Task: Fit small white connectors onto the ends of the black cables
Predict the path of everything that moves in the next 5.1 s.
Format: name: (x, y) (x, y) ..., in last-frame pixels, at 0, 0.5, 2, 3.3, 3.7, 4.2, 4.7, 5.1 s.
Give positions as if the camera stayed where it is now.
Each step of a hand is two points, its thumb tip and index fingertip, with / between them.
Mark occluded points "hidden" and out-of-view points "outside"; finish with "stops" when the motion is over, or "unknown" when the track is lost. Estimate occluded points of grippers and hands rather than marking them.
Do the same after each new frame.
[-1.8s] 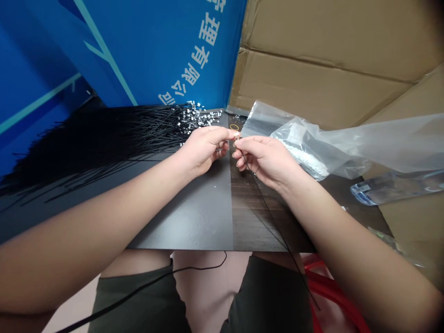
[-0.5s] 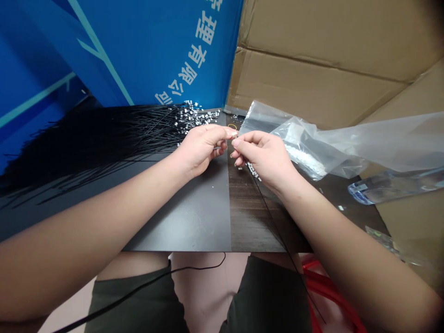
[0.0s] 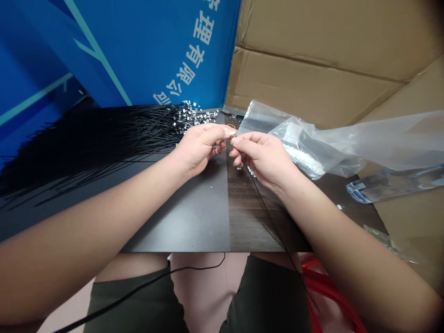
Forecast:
thin black cable: (275, 226) (275, 225) (276, 222) (278, 222) (278, 222) (277, 222) (251, 217) (230, 223)
left hand: (237, 135)/(235, 135) (236, 134)/(234, 134) (236, 134)/(234, 134) (234, 136)/(235, 135) (234, 137)/(235, 136) (233, 136)/(233, 135) (234, 139)/(232, 142) (240, 141)/(237, 145)
right hand: (228, 141)/(235, 147) (229, 140)/(236, 147) (230, 139)/(235, 145) (232, 139)/(236, 146) (232, 140)/(236, 146) (232, 137)/(234, 144) (236, 139)/(232, 142) (241, 133)/(239, 137)

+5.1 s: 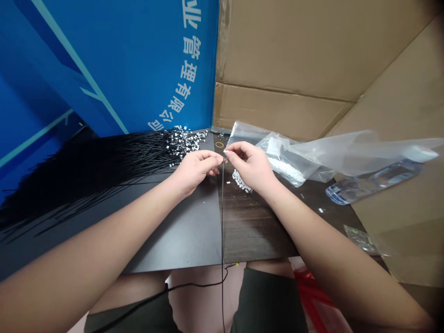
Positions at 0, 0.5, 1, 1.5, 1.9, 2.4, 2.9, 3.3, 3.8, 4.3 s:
thin black cable: (223, 236) (221, 236) (222, 235) (225, 234) (226, 234) (220, 234) (213, 233) (212, 233) (202, 232) (194, 231)

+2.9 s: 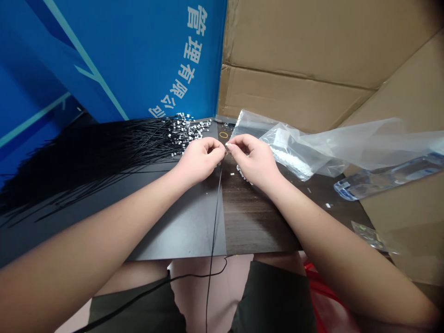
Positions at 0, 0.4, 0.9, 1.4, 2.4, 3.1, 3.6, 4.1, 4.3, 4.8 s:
thin black cable: (215, 225) (215, 224) (204, 223) (196, 221) (191, 220) (191, 220) (147, 208) hidden hidden hidden
small white connector: (227, 147) (226, 147) (226, 147) (229, 147) (227, 146) (227, 145) (198, 126) hidden hidden hidden
left hand: (224, 152)/(223, 157) (224, 152)/(223, 157) (224, 152)/(222, 156) (230, 151)/(225, 158) (230, 151)/(224, 155) (229, 150)/(225, 154) (201, 129)/(196, 133) (202, 138)/(209, 131) (228, 163)/(227, 164) (238, 175)/(230, 175)
right hand: (230, 147)/(228, 150) (229, 148)/(228, 151) (230, 148)/(227, 152) (233, 145)/(229, 149) (232, 145)/(229, 149) (232, 146)/(228, 149) (260, 125)/(257, 122) (246, 150)/(244, 152) (242, 154)/(243, 157) (234, 129)/(232, 132)

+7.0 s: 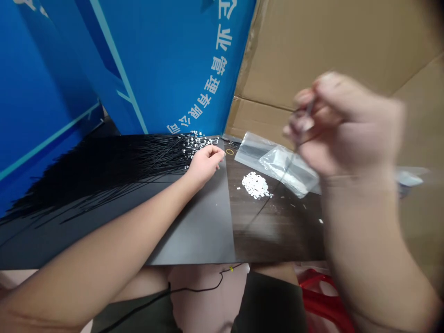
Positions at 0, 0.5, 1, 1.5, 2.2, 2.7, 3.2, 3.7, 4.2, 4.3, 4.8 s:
thin black cable: (277, 185) (247, 237) (239, 237) (231, 233) (231, 234) (233, 232) (248, 234) (242, 235) stops
small white connector: (239, 188) (239, 188) (239, 188) (239, 188) (239, 188) (239, 188) (243, 189) (238, 164) (237, 160) stops
left hand: (225, 154)/(223, 158) (246, 167)/(243, 170) (246, 166)/(240, 171) (250, 169)/(244, 172) (250, 171)/(242, 175) (245, 163)/(241, 169) (245, 189)/(237, 188) (245, 166)/(234, 170) (247, 162)/(238, 166) stops
right hand: (296, 102)/(300, 114) (243, 154)/(244, 160) (244, 156)/(239, 158) (245, 156)/(242, 158) (245, 155)/(246, 157) (246, 154)/(246, 158) (254, 157)/(250, 160) (245, 154)/(246, 159) (240, 160)/(237, 162) stops

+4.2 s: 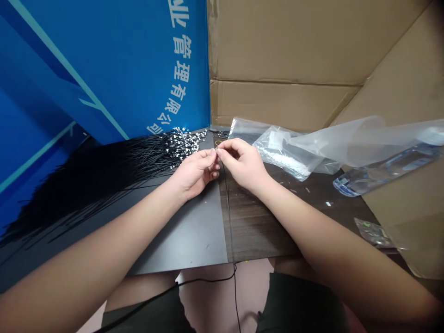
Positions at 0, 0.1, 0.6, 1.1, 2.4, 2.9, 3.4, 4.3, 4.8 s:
thin black cable: (230, 236) (231, 236) (233, 234) (232, 233) (229, 235) (228, 234) (224, 234) (232, 235) (242, 233)
left hand: (224, 151)/(220, 158) (223, 151)/(220, 158) (221, 149)/(218, 155) (221, 146)/(216, 160) (223, 151)/(214, 163) (222, 151)/(215, 160) (219, 151)/(214, 158) (215, 149)/(214, 155) (217, 153)/(215, 158)
right hand: (219, 151)/(218, 154) (220, 151)/(218, 154) (218, 150)/(219, 153) (218, 154)/(218, 156) (221, 152)/(222, 153) (221, 152)/(223, 154) (220, 150)/(223, 152) (214, 156)/(216, 160) (211, 161)/(216, 164)

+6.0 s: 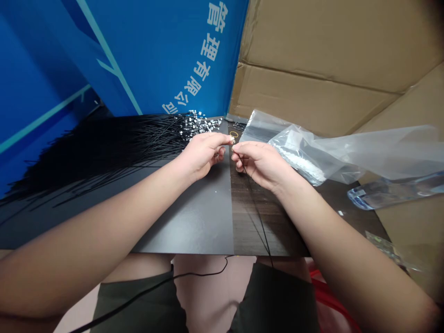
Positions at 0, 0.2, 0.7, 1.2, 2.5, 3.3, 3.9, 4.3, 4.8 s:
thin black cable: (262, 224) (263, 224) (264, 223) (270, 222) (272, 221) stops

